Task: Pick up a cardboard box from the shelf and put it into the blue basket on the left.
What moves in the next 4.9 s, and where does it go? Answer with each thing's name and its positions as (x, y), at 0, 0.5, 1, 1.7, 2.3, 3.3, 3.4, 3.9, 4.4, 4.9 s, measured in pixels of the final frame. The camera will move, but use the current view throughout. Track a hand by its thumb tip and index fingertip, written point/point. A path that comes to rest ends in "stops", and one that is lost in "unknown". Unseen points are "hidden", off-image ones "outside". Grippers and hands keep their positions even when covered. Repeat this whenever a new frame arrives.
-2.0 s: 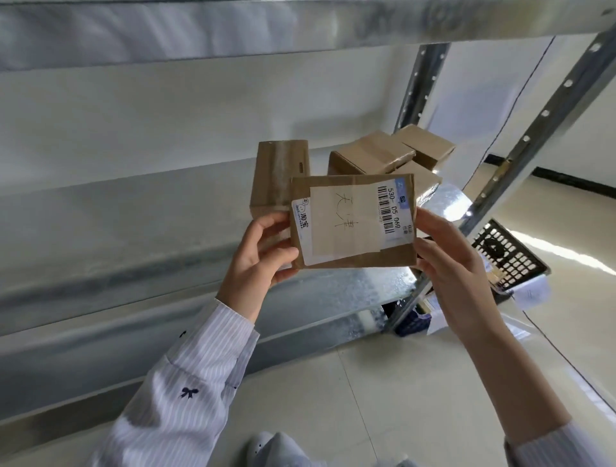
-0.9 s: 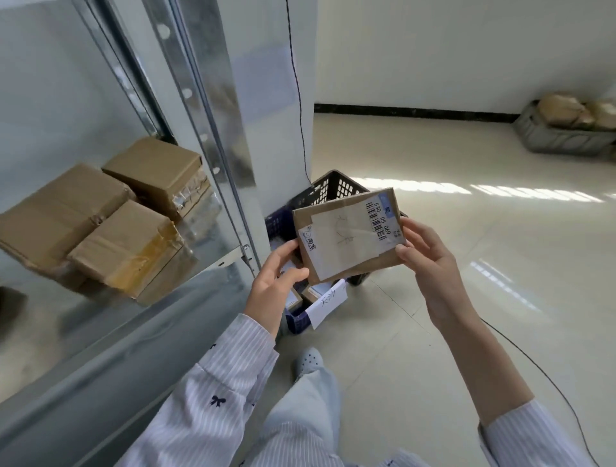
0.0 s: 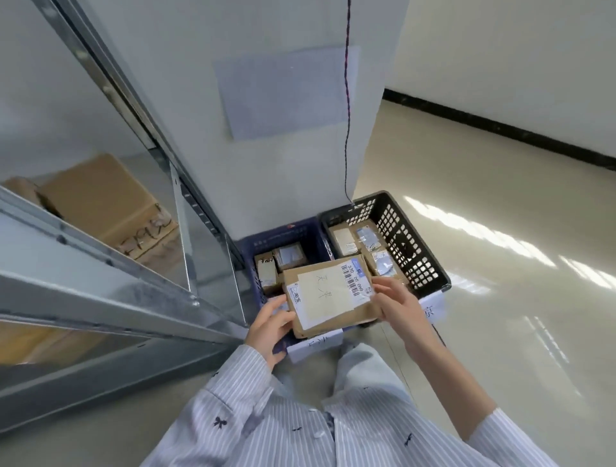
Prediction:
small flat cardboard box with cream label: (330, 296) (348, 284) (333, 290) (322, 305) (317, 310) (311, 296) stops
left hand: (293, 314)/(292, 295) (329, 305)/(318, 292) (314, 296)/(309, 293) (302, 305)/(302, 305) (299, 310)/(299, 312) (308, 301)/(298, 297) (308, 303)/(297, 293) (317, 318)/(304, 298) (316, 317)/(306, 296) (307, 312)/(306, 298)
right hand: (373, 298)/(366, 280) (380, 264)/(374, 262) (354, 276)/(352, 273) (337, 299)/(334, 293) (327, 303)/(327, 297) (315, 295)/(319, 287) (316, 296)/(316, 281) (321, 322)/(314, 294) (318, 318)/(314, 293) (317, 310)/(311, 292)

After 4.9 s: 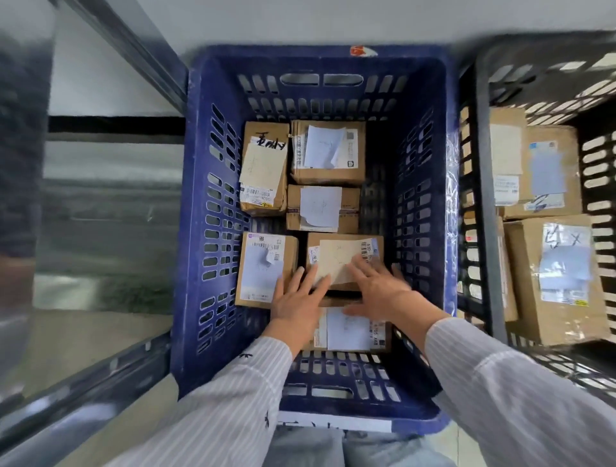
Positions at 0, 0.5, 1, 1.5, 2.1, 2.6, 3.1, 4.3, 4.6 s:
left hand: (318, 301)/(329, 267) (311, 259)/(313, 193) unknown
right hand: (345, 309)/(347, 258) (357, 263)/(364, 189) unknown

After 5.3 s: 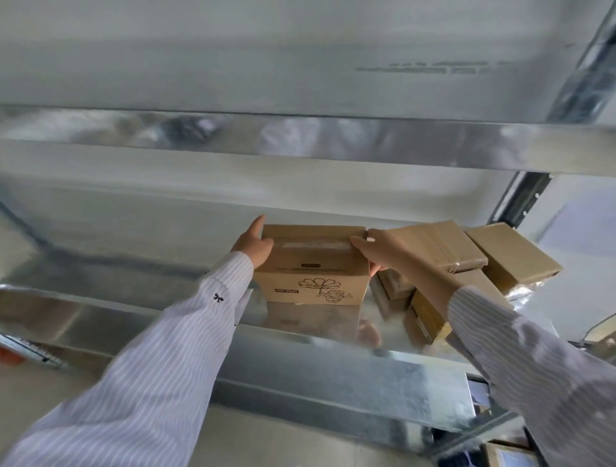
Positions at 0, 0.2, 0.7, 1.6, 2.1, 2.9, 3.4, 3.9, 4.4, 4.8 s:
cardboard box with flower drawing: (312, 264) (317, 256) (317, 274) (319, 270) (315, 278) outside outside outside outside outside
left hand: (267, 239)/(262, 211) (268, 255)/(262, 217) (267, 275)/(262, 269) (257, 265)/(265, 281) (253, 269)/(265, 267) outside outside outside outside outside
right hand: (351, 237)/(357, 246) (361, 256)/(363, 236) (364, 276)/(367, 277) (379, 263)/(365, 271) (374, 277)/(366, 278) outside outside outside outside outside

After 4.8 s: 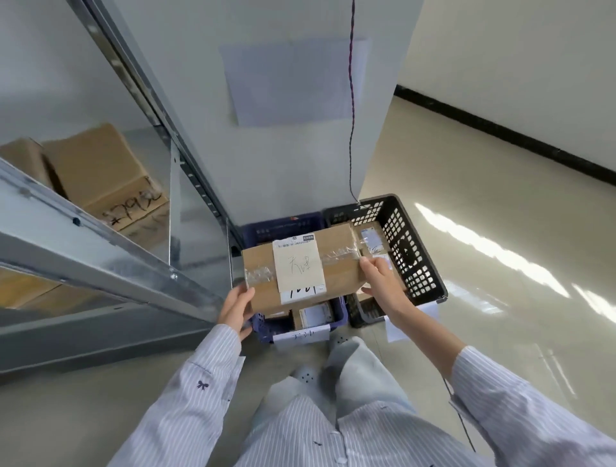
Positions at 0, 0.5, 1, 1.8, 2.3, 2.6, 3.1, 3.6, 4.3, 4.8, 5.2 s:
cardboard box with flower drawing: (302, 268) (313, 255) (302, 246) (282, 242) (275, 241) stops
left hand: (252, 287)/(251, 282) (278, 271)/(272, 268) (273, 256)/(269, 254) (262, 248)/(258, 246) (258, 244)/(249, 241) (263, 248)/(251, 239) (278, 256)/(272, 240) (276, 250)/(271, 238) (274, 250)/(272, 235) (267, 226)/(262, 214) (273, 202)/(266, 188)
right hand: (361, 256)/(358, 267) (359, 242)/(355, 250) (336, 238)/(332, 238) (307, 238)/(305, 237) (297, 242)/(296, 237) (293, 238)/(297, 224) (293, 254)/(283, 238) (284, 249)/(277, 234) (284, 242)/(278, 228) (283, 220)/(285, 203) (292, 199)/(294, 179)

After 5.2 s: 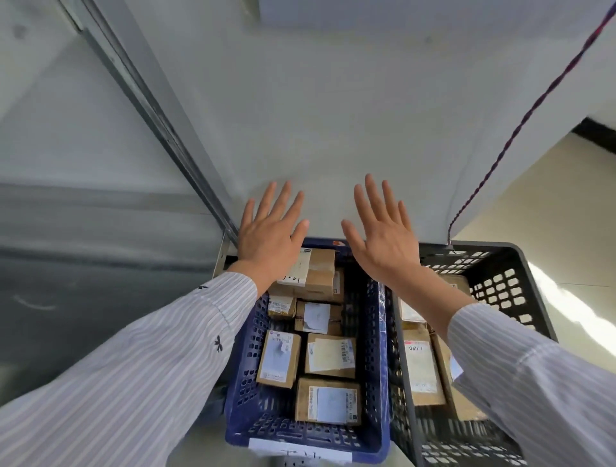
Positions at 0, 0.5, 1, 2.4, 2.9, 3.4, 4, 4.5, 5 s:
left hand: (305, 214)/(300, 183) (322, 176)/(289, 51) unknown
right hand: (345, 217)/(359, 178) (450, 207)/(488, 64) unknown

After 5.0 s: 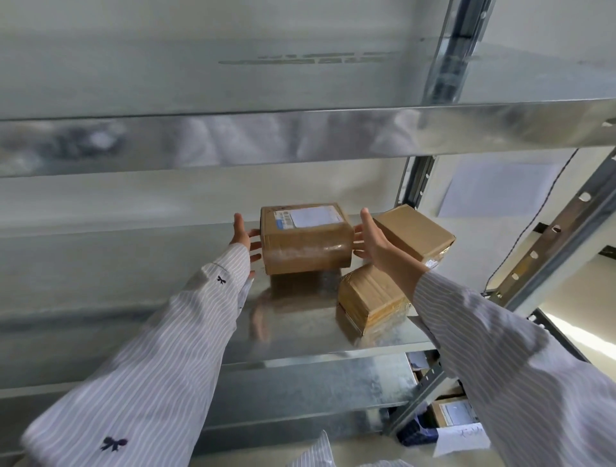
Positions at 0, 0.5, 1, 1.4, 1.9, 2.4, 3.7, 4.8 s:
cardboard box with pale blue label and black handwriting: (306, 237) (298, 226) (305, 241) (363, 310) (489, 420) outside outside (520, 272)
left hand: (237, 214)/(261, 235) (235, 217)/(257, 225) (252, 250)/(249, 232) (300, 330)/(295, 306) (415, 445)/(420, 429) outside outside/(615, 291) (503, 288)/(487, 282)
right hand: (361, 210)/(345, 233) (355, 209)/(337, 223) (361, 239)/(356, 235) (437, 309)/(424, 300) (599, 439)/(559, 408) outside outside (561, 271)/(561, 269)

